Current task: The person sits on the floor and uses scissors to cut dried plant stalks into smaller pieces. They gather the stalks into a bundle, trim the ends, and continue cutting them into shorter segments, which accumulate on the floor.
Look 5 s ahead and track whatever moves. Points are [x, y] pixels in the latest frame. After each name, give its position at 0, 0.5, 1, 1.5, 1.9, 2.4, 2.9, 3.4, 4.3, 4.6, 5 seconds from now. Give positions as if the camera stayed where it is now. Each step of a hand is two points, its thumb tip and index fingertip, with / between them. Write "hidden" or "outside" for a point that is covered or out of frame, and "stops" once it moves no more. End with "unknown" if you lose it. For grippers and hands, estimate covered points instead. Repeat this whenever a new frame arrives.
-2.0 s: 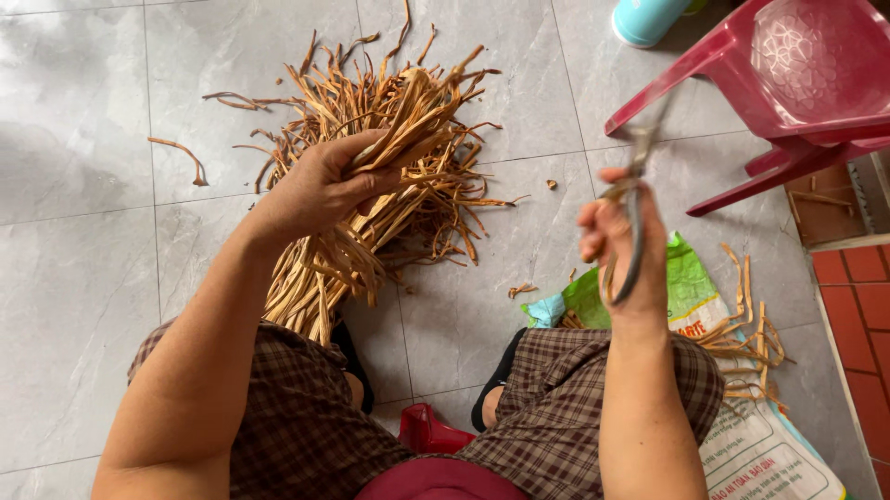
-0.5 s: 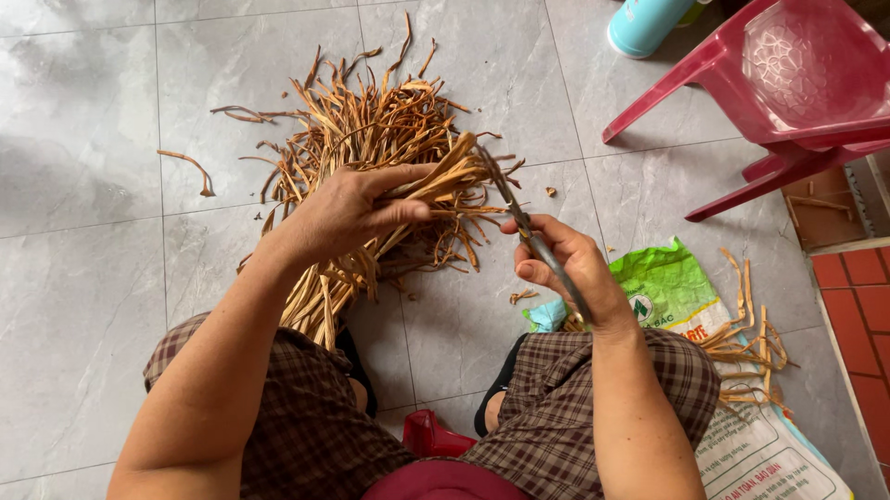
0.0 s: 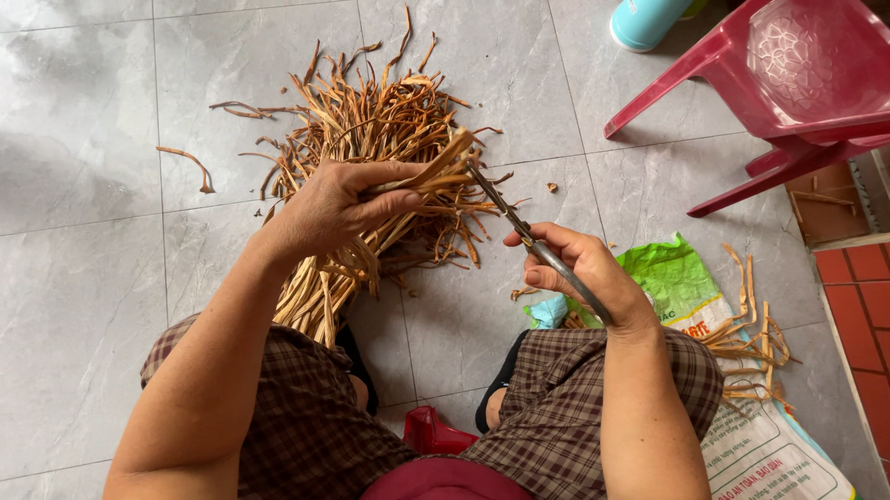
metal scissors: [524, 233] [521, 235] [523, 236] [510, 238] [503, 232] [523, 222] [513, 236] [497, 237] [488, 234] [553, 208] [511, 227]
bundle of dried plant stalks: [389, 192] [388, 190] [388, 188] [368, 167] [369, 179] [383, 182] [380, 170] [396, 177] [404, 187] [383, 174] [380, 174]
left hand: [418, 199]/[429, 166] [417, 202]/[427, 170] [414, 191]/[426, 177] [365, 130]/[386, 164] [379, 137]/[400, 170] [401, 156]/[401, 163] [391, 143]/[400, 149] [418, 163]/[426, 170] [410, 155]/[430, 186] [398, 149]/[411, 155] [401, 156]/[408, 150]
right hand: [520, 278]/[510, 245] [517, 278]/[504, 247] [514, 275]/[504, 248] [504, 280]/[496, 244] [480, 275]/[487, 230] [496, 263]/[507, 218] [501, 286]/[495, 240] [477, 286]/[482, 239] [471, 280]/[489, 231] [524, 248]/[526, 215] [487, 267]/[494, 227]

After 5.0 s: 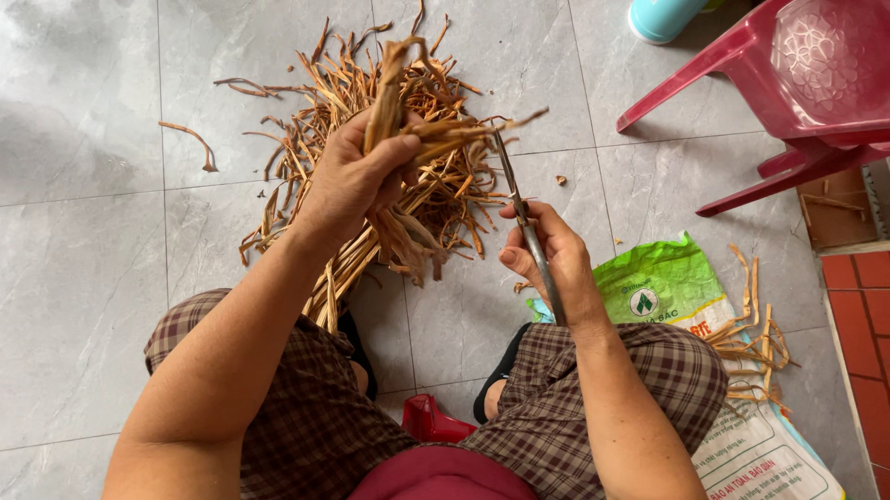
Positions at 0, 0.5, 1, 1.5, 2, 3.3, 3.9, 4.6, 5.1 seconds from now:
metal scissors: [523, 215] [548, 206] [488, 222] [524, 203] [472, 230] [519, 211] [521, 206] [511, 210] [490, 226]
bundle of dried plant stalks: [391, 156] [364, 141] [357, 137] [371, 151] [340, 125] [379, 169] [354, 158] [398, 197] [380, 181]
left hand: [413, 138]/[421, 131] [379, 111]/[389, 105] [368, 110]/[382, 101] [382, 129]/[396, 120] [345, 96]/[359, 90] [398, 161]/[407, 150] [354, 134]/[379, 138] [415, 194]/[431, 207] [391, 171]/[413, 189]
right hand: [497, 256]/[505, 215] [538, 242]/[516, 219] [504, 243]/[463, 227] [532, 219]/[497, 211] [492, 252]/[451, 248] [523, 237]/[493, 222] [527, 224]/[488, 221] [528, 231]/[482, 216] [512, 233]/[460, 237]

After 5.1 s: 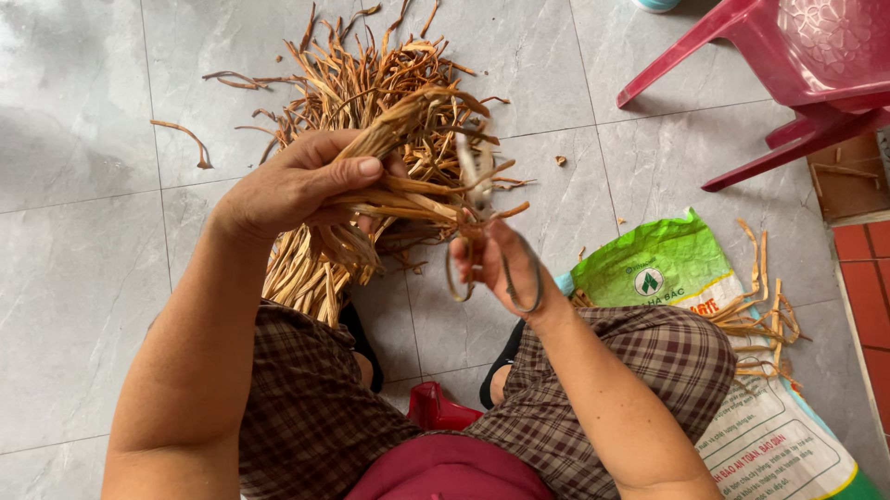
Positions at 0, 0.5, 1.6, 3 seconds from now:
metal scissors: [483, 215] [481, 206] [493, 183] [499, 182]
bundle of dried plant stalks: [364, 172] [380, 190] [446, 156] [411, 127]
left hand: [375, 161]/[400, 179] [384, 183]/[408, 200] [474, 137]/[480, 115] [422, 97]/[421, 113]
right hand: [503, 221]/[453, 227] [502, 210]/[457, 218] [445, 243]/[462, 191] [474, 175]/[474, 153]

